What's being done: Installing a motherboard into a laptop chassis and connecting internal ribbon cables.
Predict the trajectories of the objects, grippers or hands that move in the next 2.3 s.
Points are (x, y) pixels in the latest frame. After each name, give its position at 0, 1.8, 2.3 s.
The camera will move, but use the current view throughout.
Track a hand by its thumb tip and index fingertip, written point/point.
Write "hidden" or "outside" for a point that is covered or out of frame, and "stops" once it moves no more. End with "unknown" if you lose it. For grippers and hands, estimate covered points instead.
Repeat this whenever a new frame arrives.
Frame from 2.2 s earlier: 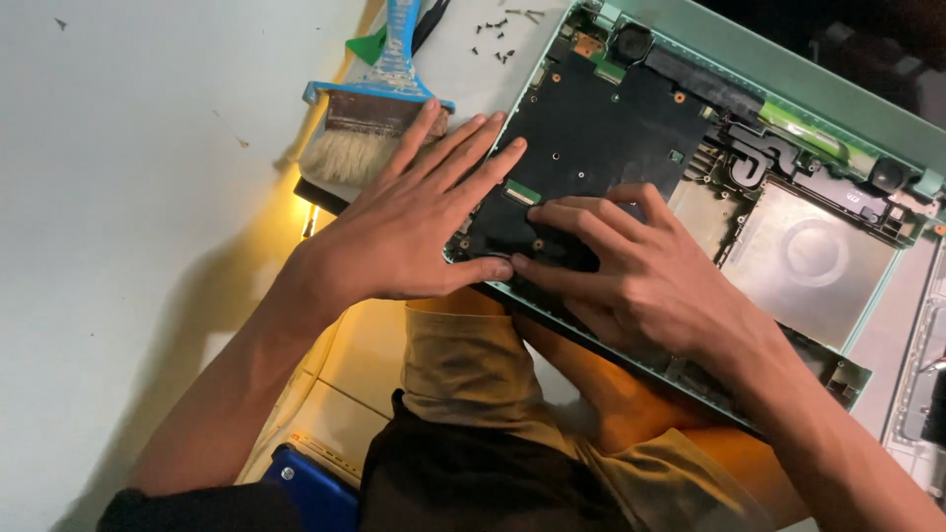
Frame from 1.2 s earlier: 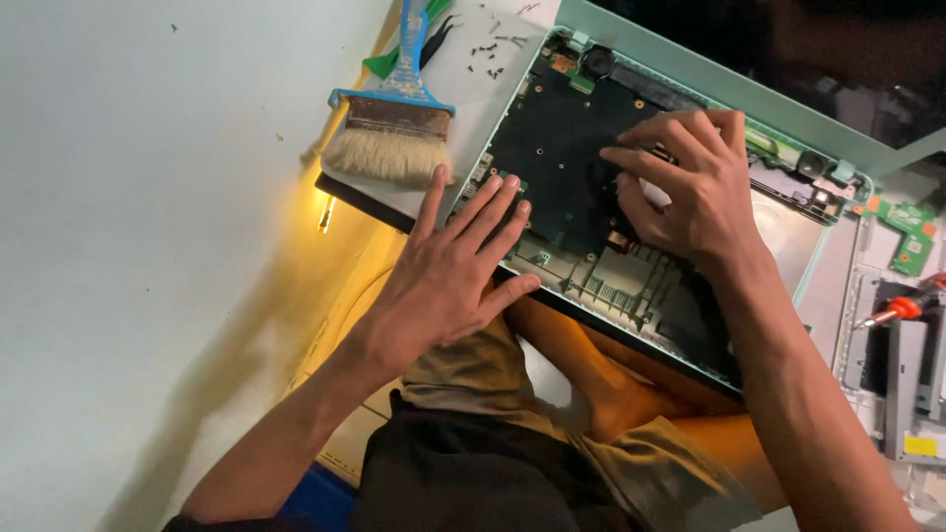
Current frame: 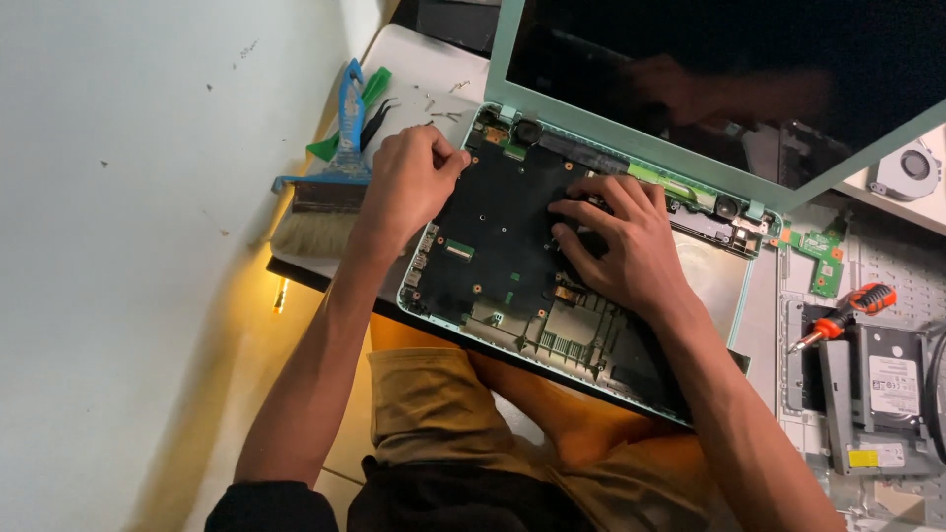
left hand: (457, 156)/(449, 169) (551, 19)/outside (496, 22)/(493, 11)
right hand: (554, 223)/(555, 210) (534, 160)/(502, 123) (525, 161)/(495, 124)

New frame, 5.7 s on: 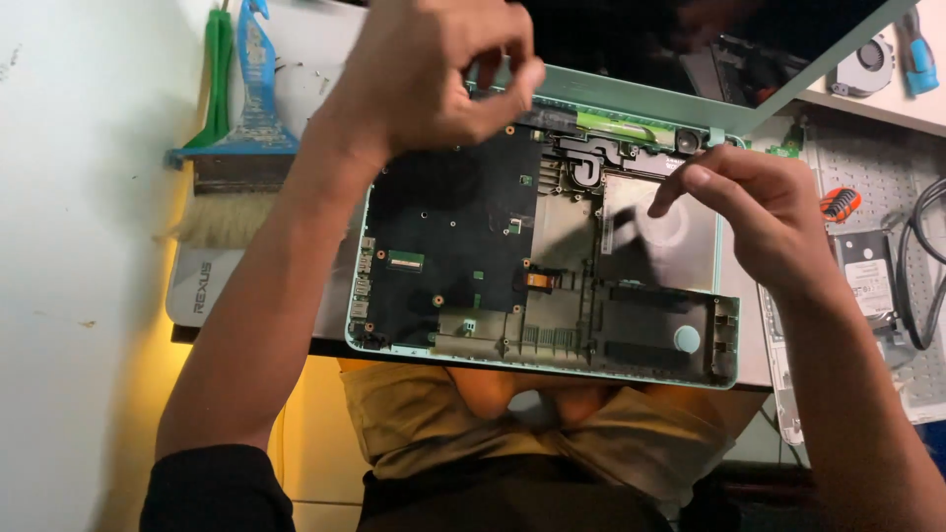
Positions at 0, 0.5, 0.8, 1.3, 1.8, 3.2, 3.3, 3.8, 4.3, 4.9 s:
green ASUS daughterboard: (791, 145) (791, 145) (791, 145) (791, 145) (791, 145) (787, 167) (786, 156) (808, 146) (589, 304) (574, 304)
black laptop motherboard: (446, 236) (448, 236) (437, 238) (435, 202) (459, 212) (437, 204) stops
left hand: (524, 66)/(515, 72) (497, 203)/(513, 137) (473, 233)/(512, 124) (499, 273)/(530, 197) (542, 278)/(542, 266) (499, 315)/(511, 259) (492, 311)/(507, 261) (492, 305)/(501, 268) (480, 300)/(491, 260) (485, 301)/(488, 262)
right hand: (697, 179)/(673, 203) (578, 153)/(578, 137) (563, 155)/(556, 127) (591, 186)/(576, 96) (684, 330)/(667, 287) (766, 189)/(780, 130) (768, 173)/(774, 127) (804, 147)/(794, 124) (568, 309)/(552, 282) (555, 304)/(554, 277)

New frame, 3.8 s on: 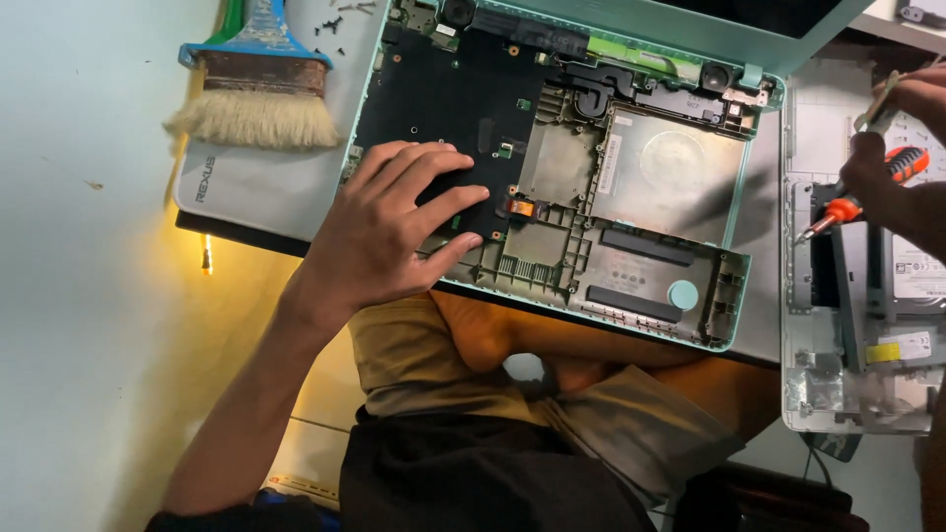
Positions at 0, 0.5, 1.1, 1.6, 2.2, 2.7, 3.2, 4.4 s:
green ASUS daughterboard: (879, 103) (559, 228) (547, 229) (550, 226) (551, 238) (554, 230) (561, 251) (562, 243)
left hand: (472, 234)/(480, 192) (462, 228)/(471, 184) (466, 229)/(469, 186) (467, 237)/(471, 189) (471, 224)/(472, 195) (475, 227)/(472, 196) (473, 234)/(472, 209) (481, 235)/(471, 215)
right hand: (883, 113)/(869, 83) (550, 245)/(538, 217) (541, 242)/(542, 215) (540, 242)/(536, 220) (560, 244)/(547, 227) (556, 233)/(543, 209) (553, 236)/(547, 219) (578, 222)/(557, 214)

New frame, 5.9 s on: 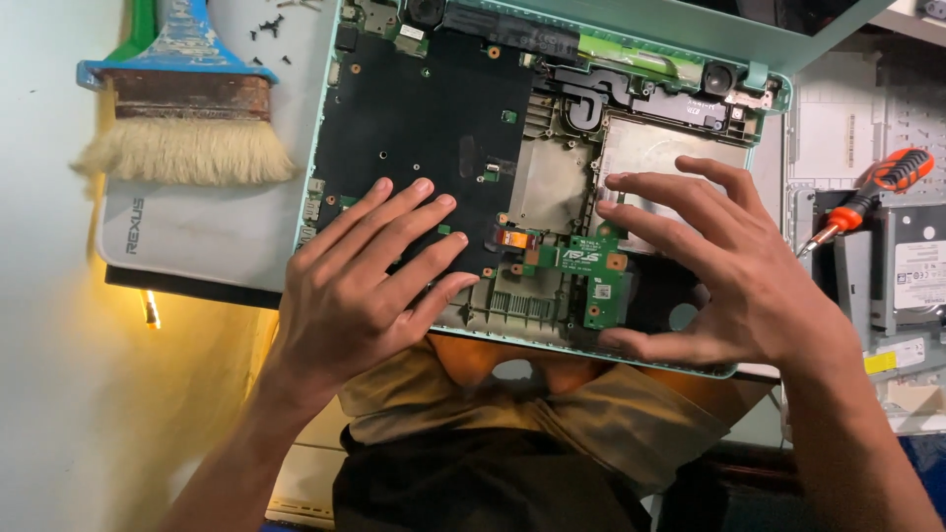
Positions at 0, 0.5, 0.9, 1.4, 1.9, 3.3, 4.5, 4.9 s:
green ASUS daughterboard: (593, 263) (594, 262) (592, 268) (570, 265) (560, 267) (555, 259) (550, 246) (559, 252)
black laptop motherboard: (417, 163) (418, 166) (418, 168) (417, 169) (418, 170) (422, 223) (433, 222) (435, 213)
left hand: (466, 268)/(456, 238) (467, 271)/(457, 242) (467, 270)/(457, 241) (469, 272)/(457, 242) (469, 273)/(460, 241) (441, 262)/(431, 254) (450, 255)/(432, 247) (451, 257)/(435, 252)
right hand: (607, 341)/(600, 211) (606, 336)/(594, 209) (598, 335)/(586, 224) (558, 339)/(572, 217) (551, 335)/(560, 221) (559, 315)/(591, 213) (554, 297)/(591, 210) (558, 299)/(585, 215)

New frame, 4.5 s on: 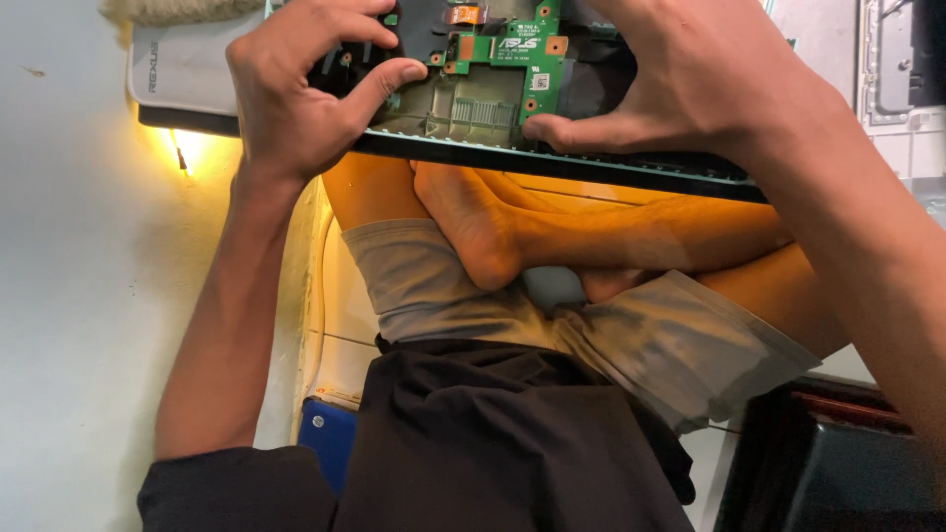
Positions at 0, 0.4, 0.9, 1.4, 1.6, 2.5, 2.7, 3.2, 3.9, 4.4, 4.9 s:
green ASUS daughterboard: (532, 50) (539, 49) (538, 38) (505, 41) (511, 51) (527, 54) (537, 53) (541, 52) (553, 29) (544, 53) (546, 45)
black laptop motherboard: (387, 12) outside outside outside outside outside outside outside stops
left hand: (419, 66)/(390, 41) (421, 69)/(393, 47) (419, 54)/(395, 47) (425, 57)/(400, 52) (427, 54)/(402, 50) (429, 59)/(394, 53) (432, 62)/(393, 57) (430, 59)/(390, 60) stops
right hand: (551, 122)/outside (553, 120)/outside (543, 115)/outside (514, 105)/outside (516, 114)/outside (537, 124)/outside (545, 123)/outside (546, 126)/outside (540, 107)/outside (538, 134)/outside (534, 124)/outside

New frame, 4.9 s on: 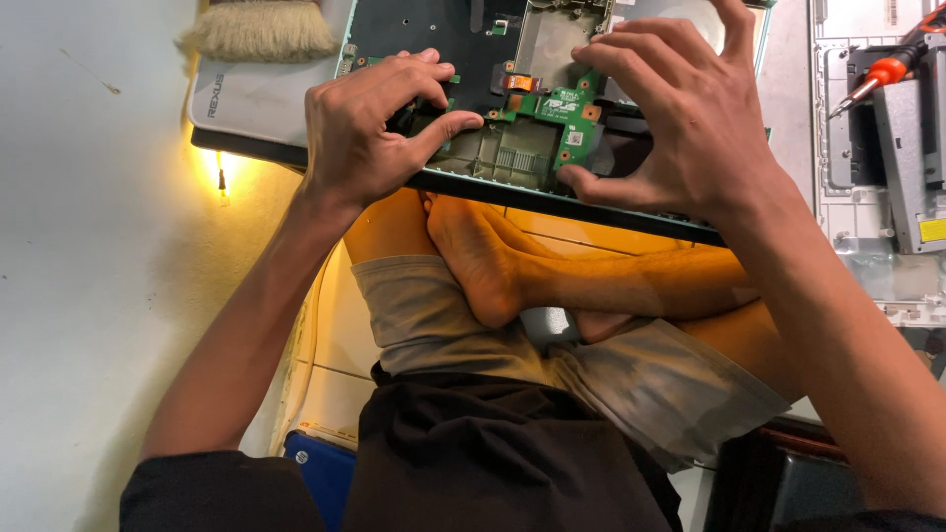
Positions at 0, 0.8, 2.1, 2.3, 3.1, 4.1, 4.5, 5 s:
green ASUS daughterboard: (571, 112) (576, 102) (570, 109) (571, 110) (568, 109) (559, 126) (560, 132) (559, 124)
black laptop motherboard: (432, 30) (434, 33) (436, 37) (436, 38) (433, 33) (422, 47) (426, 45) (428, 82)
left hand: (471, 116)/(438, 114) (472, 119)/(439, 115) (472, 119)/(440, 112) (471, 119)/(440, 113) (478, 127)/(446, 94) (465, 170)/(482, 81) (484, 134)/(500, 62) (469, 171)/(499, 91)
right hand: (555, 175)/(575, 55) (564, 167)/(576, 43) (566, 171)/(576, 48) (569, 171)/(571, 51) (533, 125)/(525, 88) (555, 207)/(553, 71) (549, 201)/(550, 72) (550, 189)/(550, 69)

